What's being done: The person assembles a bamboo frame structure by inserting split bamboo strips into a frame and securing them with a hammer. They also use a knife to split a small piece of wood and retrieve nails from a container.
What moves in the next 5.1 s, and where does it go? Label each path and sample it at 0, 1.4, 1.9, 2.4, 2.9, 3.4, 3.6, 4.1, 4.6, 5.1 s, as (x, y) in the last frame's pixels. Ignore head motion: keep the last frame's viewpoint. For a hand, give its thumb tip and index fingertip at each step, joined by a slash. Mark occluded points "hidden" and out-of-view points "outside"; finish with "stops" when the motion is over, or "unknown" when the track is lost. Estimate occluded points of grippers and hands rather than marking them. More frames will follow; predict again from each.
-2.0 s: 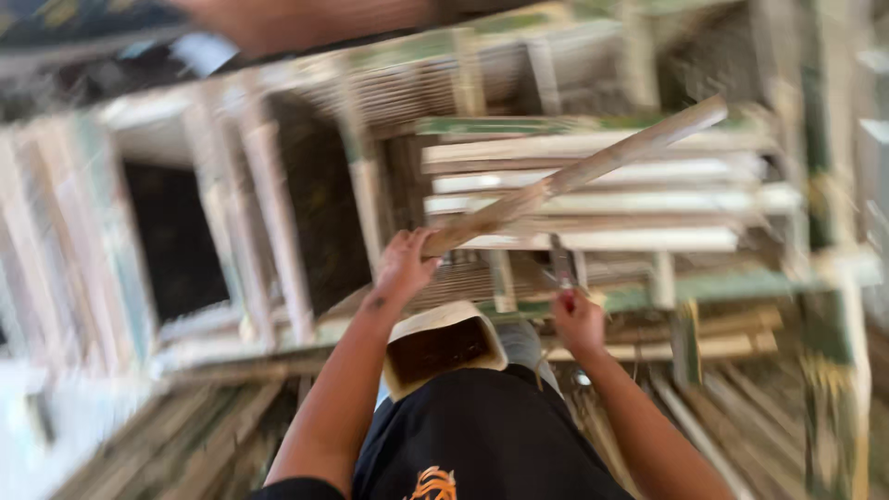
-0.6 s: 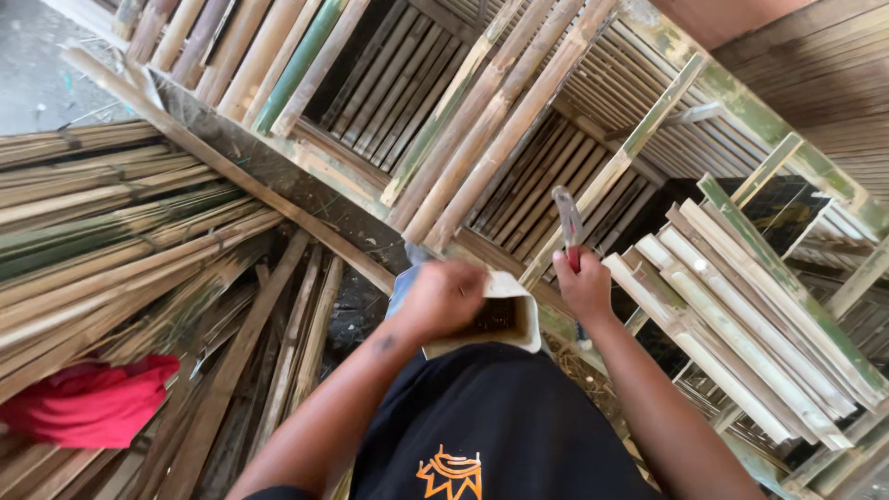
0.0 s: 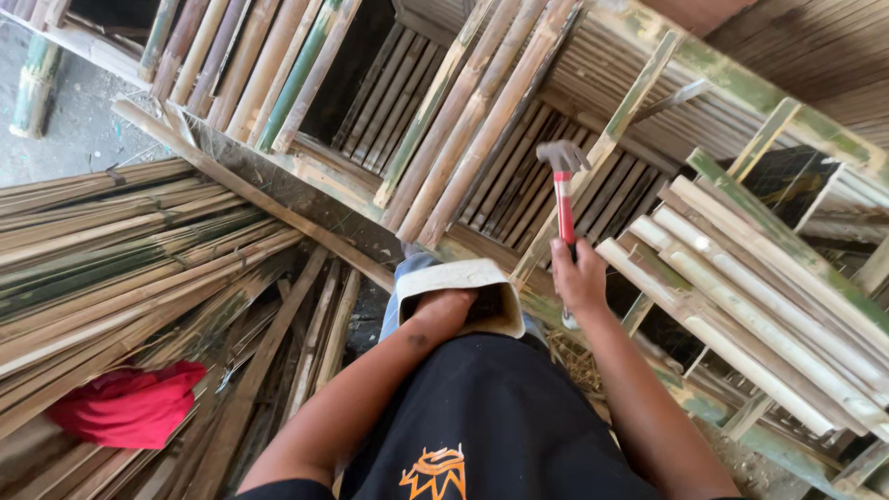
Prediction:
red-handled claw hammer: (565, 219) (566, 104) (583, 39) (579, 7) (581, 10) (578, 11) (604, 52) (582, 14) (578, 50) (520, 179)
left hand: (465, 299)/(474, 280) (470, 109)/(477, 104) outside outside outside outside outside outside (489, 120)/(492, 125) (479, 306)/(481, 285)
right hand: (554, 238)/(553, 249) (547, 131)/(554, 137) (570, 66)/(564, 86) (570, 39)/(572, 64) (564, 37)/(564, 61) (567, 49)/(570, 68) (572, 60)/(571, 73) (570, 52)/(571, 72) (561, 87)/(558, 112) (530, 213)/(529, 229)

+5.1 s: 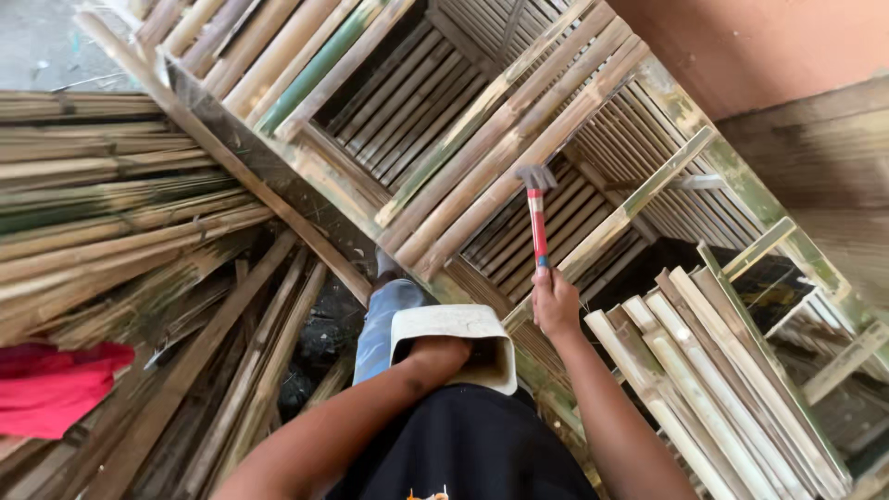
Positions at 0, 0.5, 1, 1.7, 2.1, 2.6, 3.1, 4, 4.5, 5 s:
red-handled claw hammer: (538, 232) (490, 275) (482, 289) (453, 280) (453, 284) (470, 286) (448, 288) (491, 304) (464, 270) (505, 286)
left hand: (462, 344)/(468, 323) (456, 404)/(459, 400) (467, 434)/(475, 424) (469, 396)/(471, 378) (463, 424)/(462, 411) (405, 265)/(399, 258) (411, 260)/(401, 253) (410, 270)/(398, 259) (406, 276)/(400, 258) (414, 268)/(403, 253)
right hand: (540, 269)/(533, 283) (507, 308)/(516, 319) (500, 324)/(505, 336) (474, 316)/(487, 320) (473, 314)/(489, 316) (485, 320)/(498, 326) (468, 322)/(479, 325) (486, 322)/(483, 306) (484, 302)/(495, 304) (524, 321)/(534, 321)

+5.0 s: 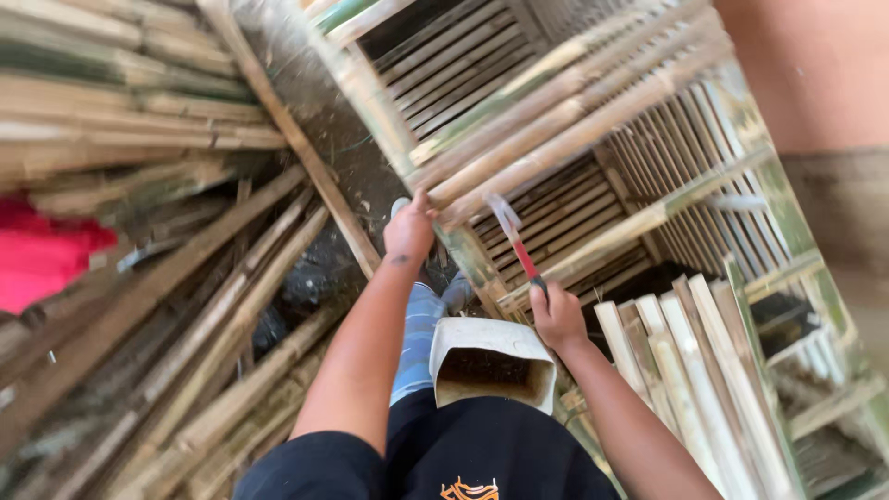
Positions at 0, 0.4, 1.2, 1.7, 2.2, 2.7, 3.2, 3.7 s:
red-handled claw hammer: (521, 253) (593, 374) (611, 468) (638, 358) (636, 360) (647, 353) (662, 314) (616, 324)
tan split bamboo strip: hidden (680, 451) (730, 440) (613, 170) (593, 165) (575, 183) stops
left hand: (431, 215)/(424, 198) (581, 296)/(585, 293) (579, 342)/(582, 325) (503, 256)/(498, 229) (482, 248)/(473, 232) (506, 298)/(505, 291) (495, 351)/(502, 334) (482, 327)/(474, 317)
right hand: (534, 291)/(542, 294) (582, 386)/(584, 391) (609, 455)/(597, 461) (622, 355)/(622, 357) (620, 355)/(620, 360) (634, 344)/(642, 347) (644, 336)/(636, 340) (602, 340)/(592, 353)

